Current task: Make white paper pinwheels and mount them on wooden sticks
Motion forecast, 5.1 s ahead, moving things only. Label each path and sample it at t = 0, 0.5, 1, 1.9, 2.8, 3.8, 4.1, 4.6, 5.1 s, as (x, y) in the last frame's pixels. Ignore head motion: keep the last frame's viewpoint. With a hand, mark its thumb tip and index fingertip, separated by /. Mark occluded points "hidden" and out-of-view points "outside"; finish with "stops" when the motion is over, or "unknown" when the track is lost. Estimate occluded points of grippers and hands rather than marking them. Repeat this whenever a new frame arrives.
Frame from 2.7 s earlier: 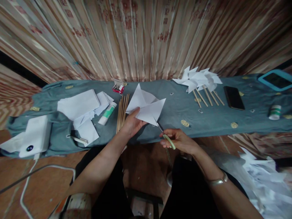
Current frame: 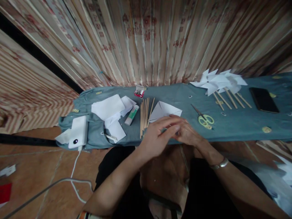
green and white glue stick: (133, 114) (133, 114) (173, 116) (179, 108) (175, 111) (175, 113) (166, 110) (166, 114) (166, 117)
white glue stick cap: (129, 122) (143, 122) (164, 122) hidden (129, 117) stops
left hand: (173, 128)/(180, 128) (133, 121)/(132, 115) (173, 123)/(173, 119) (137, 117)/(141, 113) (169, 116)/(167, 111) (169, 119)/(167, 114) (159, 108)/(157, 105) (163, 108)/(162, 106) (164, 111)/(163, 109)
right hand: (167, 133)/(166, 120) (165, 134)/(165, 121) (176, 119)/(171, 118) (175, 108)/(177, 110) (179, 106)/(173, 108) (183, 105)/(179, 109) (176, 110)/(172, 113) (169, 122)/(168, 116) (168, 124)/(166, 122)

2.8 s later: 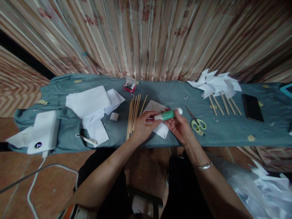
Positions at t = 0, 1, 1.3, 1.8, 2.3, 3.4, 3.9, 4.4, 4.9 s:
green and white glue stick: (168, 115) (168, 117) (159, 113) (158, 117) (157, 121) (174, 122) (181, 111) (168, 107) (162, 106)
left hand: (162, 121)/(160, 115) (161, 124)/(159, 118) (151, 110)/(149, 106) (156, 112)/(154, 109) (157, 117)/(156, 112) (177, 127)/(175, 115) (157, 129)/(160, 119) (159, 134)/(161, 123) (159, 134)/(161, 124)
right hand: (174, 111)/(167, 111) (178, 109)/(173, 113) (171, 115)/(165, 117) (161, 127)/(161, 120) (159, 131)/(157, 127) (182, 121)/(180, 120) (181, 107)/(181, 110) (162, 111)/(167, 111) (157, 111)/(162, 109)

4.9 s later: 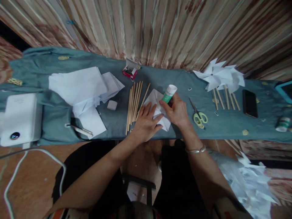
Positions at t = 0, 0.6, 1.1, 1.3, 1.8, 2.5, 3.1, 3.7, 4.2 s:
green and white glue stick: (168, 96) (165, 99) (166, 103) (167, 103) (170, 100) (165, 99) (166, 102) (168, 100) (181, 95)
right hand: (160, 101)/(165, 100) (158, 106)/(162, 102) (159, 110)/(163, 104) (160, 110)/(164, 104) (163, 106)/(167, 102) (157, 105)/(162, 100) (159, 109)/(163, 104) (161, 106)/(165, 102) (180, 92)/(175, 98)

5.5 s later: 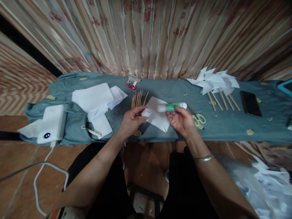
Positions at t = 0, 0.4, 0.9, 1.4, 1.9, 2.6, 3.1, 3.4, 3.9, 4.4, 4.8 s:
white paper square with diagonal cuts: (157, 114) (157, 114) (157, 114) (157, 114) (157, 114) (164, 110) (164, 104) (162, 101) stops
green and white glue stick: (172, 107) (167, 110) (165, 110) (154, 113) (124, 108) stops
white glue stick cap: (146, 113) (149, 112) (150, 113) (143, 117) (116, 114) stops
left hand: (148, 118)/(147, 109) (152, 118)/(152, 109) (152, 118)/(151, 111) (148, 119)/(149, 112) (121, 113)/(119, 109) (159, 127)/(162, 123) (159, 122)/(161, 122) (158, 121)/(159, 116) (157, 122)/(160, 121) stops
right hand: (173, 106)/(174, 107) (167, 109)/(167, 108) (165, 108)/(164, 111) (153, 110)/(153, 114) (164, 115)/(163, 113) (170, 128)/(162, 122) (165, 122)/(163, 121) (162, 118)/(161, 119) (161, 119)/(161, 118) (163, 119)/(159, 114) (164, 121)/(157, 110)

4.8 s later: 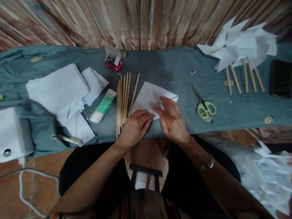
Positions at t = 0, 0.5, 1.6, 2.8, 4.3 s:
white paper square with diagonal cuts: (153, 102) (153, 101) (152, 102) (174, 111) (175, 113)
left hand: (152, 119)/(155, 117) (151, 118)/(155, 117) (153, 121)/(155, 118) (151, 112)/(158, 109) (167, 124)/(165, 121)
right hand: (161, 117)/(151, 105) (160, 117)/(150, 107) (165, 113)/(159, 98) (187, 120)/(184, 118) (175, 124)/(171, 121)

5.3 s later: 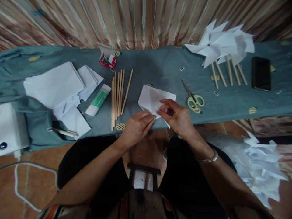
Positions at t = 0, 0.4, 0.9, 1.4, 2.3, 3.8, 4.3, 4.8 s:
right hand: (159, 111)/(159, 102) (162, 112)/(158, 109) (161, 113)/(156, 112) (160, 113)/(156, 107) (159, 109)/(156, 105) (159, 109)/(156, 103) (158, 109)/(154, 107) (158, 109)/(152, 108)

